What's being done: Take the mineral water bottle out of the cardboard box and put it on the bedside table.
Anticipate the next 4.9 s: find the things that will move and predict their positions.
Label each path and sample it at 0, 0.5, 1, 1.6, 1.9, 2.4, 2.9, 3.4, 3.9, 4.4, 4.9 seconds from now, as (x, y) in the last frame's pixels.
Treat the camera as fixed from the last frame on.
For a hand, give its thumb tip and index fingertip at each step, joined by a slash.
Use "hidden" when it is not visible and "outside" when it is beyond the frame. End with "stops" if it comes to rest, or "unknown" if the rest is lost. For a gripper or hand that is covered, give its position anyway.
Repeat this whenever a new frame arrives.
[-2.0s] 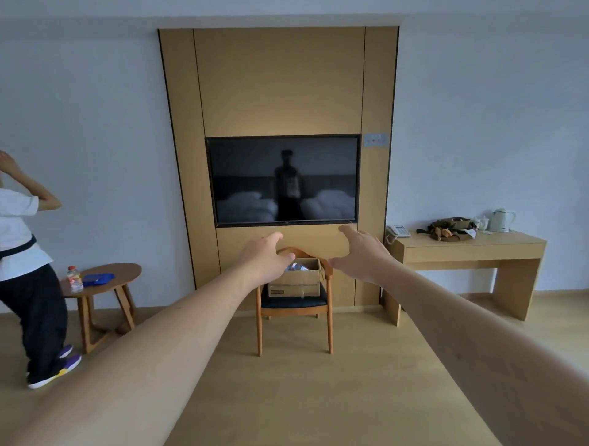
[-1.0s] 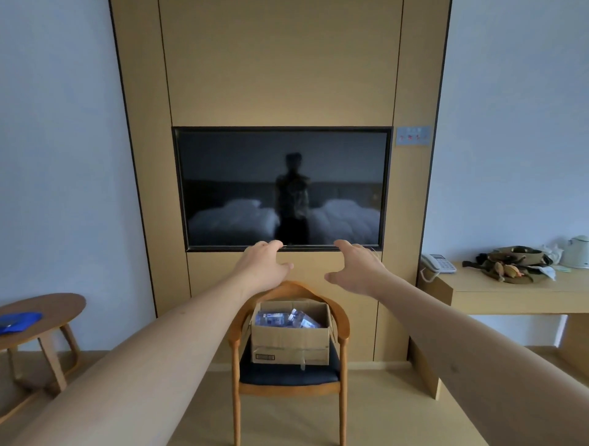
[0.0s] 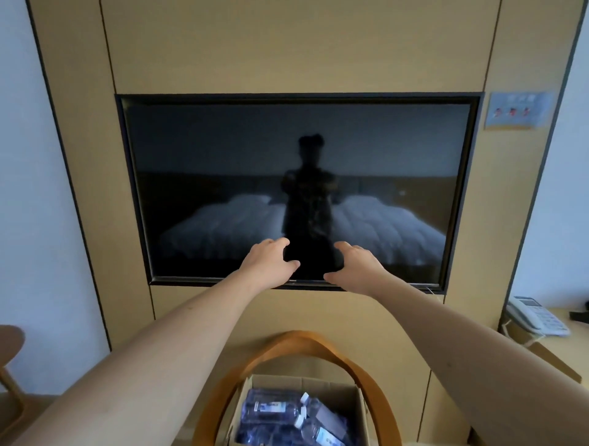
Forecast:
clear water bottle with white cap: (322, 436) (322, 436) (322, 436) (322, 436) (322, 436) (285, 391) (287, 392) (292, 328) (296, 283) (387, 345) hidden
clear water bottle with white cap: hidden hidden hidden (325, 430) (325, 430) (320, 428) (321, 426) (326, 375) (337, 345) (422, 408) hidden
left hand: (297, 259)/(286, 239) (298, 250)/(290, 238) (287, 280)/(283, 275) (291, 361)/(285, 359) (290, 404)/(284, 402) (279, 444)/(286, 439) outside/(285, 442) (278, 392)/(280, 388) (325, 315)/(320, 326) (416, 358)/(419, 365) unknown
right hand: (325, 274)/(336, 242) (318, 259)/(327, 238) (303, 291)/(314, 277) (312, 376)/(318, 371) (308, 410)/(318, 400) outside/(313, 428) (312, 445)/(314, 426) (315, 372)/(316, 378) (325, 336)/(334, 340) (415, 381)/(430, 388) unknown

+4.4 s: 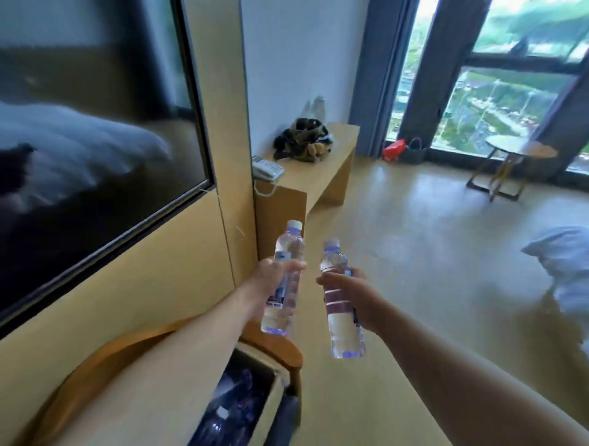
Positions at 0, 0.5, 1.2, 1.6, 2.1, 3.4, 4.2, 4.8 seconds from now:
clear water bottle with white cap: (283, 279) outside outside hidden hidden hidden hidden hidden
clear water bottle with white cap: (341, 301) outside hidden hidden hidden hidden hidden hidden
left hand: (307, 265)/(302, 268) outside unknown
right hand: (317, 285)/(325, 277) outside unknown

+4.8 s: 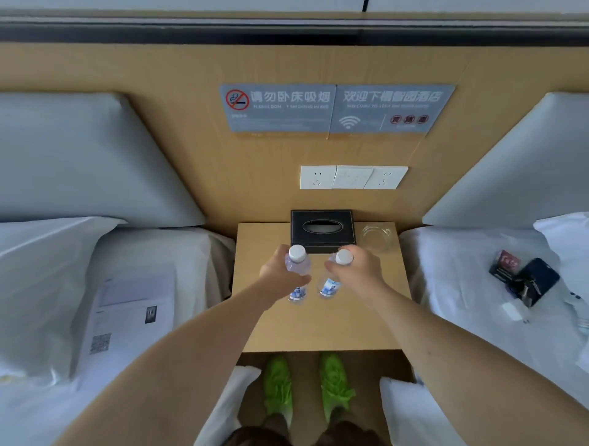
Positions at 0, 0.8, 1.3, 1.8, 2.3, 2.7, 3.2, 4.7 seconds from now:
clear water bottle with white cap: (297, 273) (309, 242) (310, 244) (309, 244) (308, 253) (308, 253) hidden hidden
clear water bottle with white cap: (335, 273) (329, 243) (331, 244) (331, 244) (332, 253) (332, 253) hidden hidden
left hand: (309, 277)/(295, 254) (315, 252)/(310, 233) (319, 254)/(311, 237) (309, 251)/(303, 219) (315, 207)/(316, 177) (408, 210)/(424, 169) outside unknown
right hand: (326, 264)/(334, 260) (319, 243)/(327, 234) (322, 246)/(332, 233) (333, 249)/(336, 220) (348, 212)/(358, 180) (433, 241)/(451, 204) outside unknown

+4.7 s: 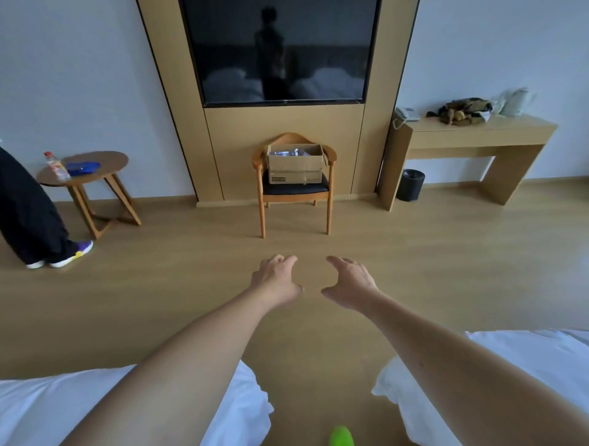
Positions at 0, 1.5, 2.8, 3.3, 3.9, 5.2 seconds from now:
clear water bottle with white cap: hidden (283, 155) (283, 155) (283, 156) (291, 148) (369, 117)
clear water bottle with white cap: hidden (306, 158) (306, 158) (305, 158) (308, 147) (365, 131)
left hand: (304, 285)/(295, 257) (288, 141)/(287, 135) (286, 157)/(286, 153) (283, 160)/(286, 154) (293, 150)/(291, 147) (380, 111)/(376, 120)
right hand: (325, 291)/(327, 255) (296, 145)/(300, 139) (302, 155)/(306, 153) (304, 159)/(306, 157) (302, 146)/(310, 145) (375, 119)/(376, 128)

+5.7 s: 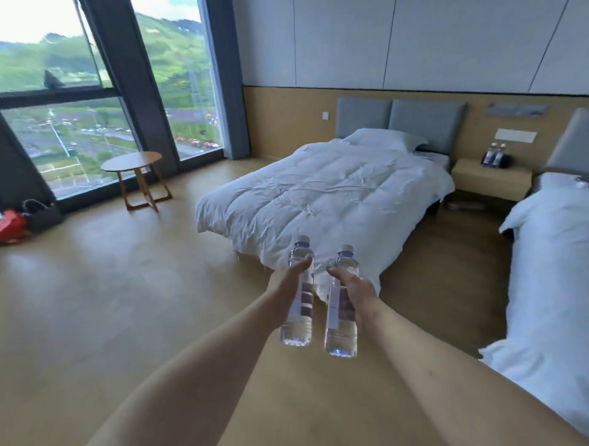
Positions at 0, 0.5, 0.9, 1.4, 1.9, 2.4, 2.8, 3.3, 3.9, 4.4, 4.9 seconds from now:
clear water bottle with white cap: (298, 292) (419, 241) (446, 207) (481, 184) (507, 162) (501, 143) (505, 142) (519, 136) (508, 131) (498, 140) (496, 147)
clear water bottle with white cap: (342, 303) (456, 254) (474, 214) (508, 191) (533, 163) (522, 142) (524, 139) (535, 132) (522, 127) (517, 137) (516, 141)
left hand: (316, 259)/(317, 276) (437, 217)/(432, 237) (463, 186)/(457, 202) (498, 169)/(489, 181) (521, 148)/(514, 159) (514, 131)/(506, 141) (517, 132)/(510, 142) (526, 125)/(521, 135) (515, 125)/(509, 128) (505, 134)/(497, 139) (502, 146)/(496, 147)
right hand: (325, 271)/(330, 287) (444, 224)/(441, 243) (470, 189)/(467, 206) (506, 173)/(503, 188) (530, 147)/(526, 161) (517, 131)/(516, 142) (521, 130)/(519, 140) (534, 124)/(531, 133) (521, 121)/(520, 127) (513, 135)/(515, 140) (511, 144)/(514, 145)

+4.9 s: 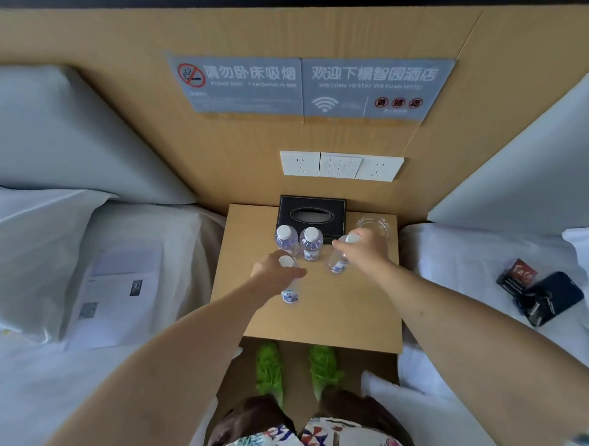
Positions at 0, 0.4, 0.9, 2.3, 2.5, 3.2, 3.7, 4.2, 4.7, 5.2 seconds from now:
clear water bottle with white cap: (289, 280) (288, 278) (284, 278) (275, 263) (272, 265) (266, 272) (271, 328) (280, 418) hidden hidden
clear water bottle with white cap: (343, 255) (336, 244) (334, 245) (340, 239) (340, 239) (340, 239) (340, 239) (340, 239) hidden hidden
left hand: (305, 265)/(291, 255) (302, 269)/(291, 261) (297, 271)/(287, 262) (247, 295)/(244, 269) (248, 296)/(245, 270) (252, 285)/(249, 261) (335, 283)/(347, 249) outside unknown
right hand: (334, 241)/(344, 243) (334, 234)/(337, 239) (331, 222)/(338, 231) (282, 249)/(295, 257) (283, 250)/(290, 256) (287, 242)/(303, 241) (370, 297)/(387, 294) outside unknown

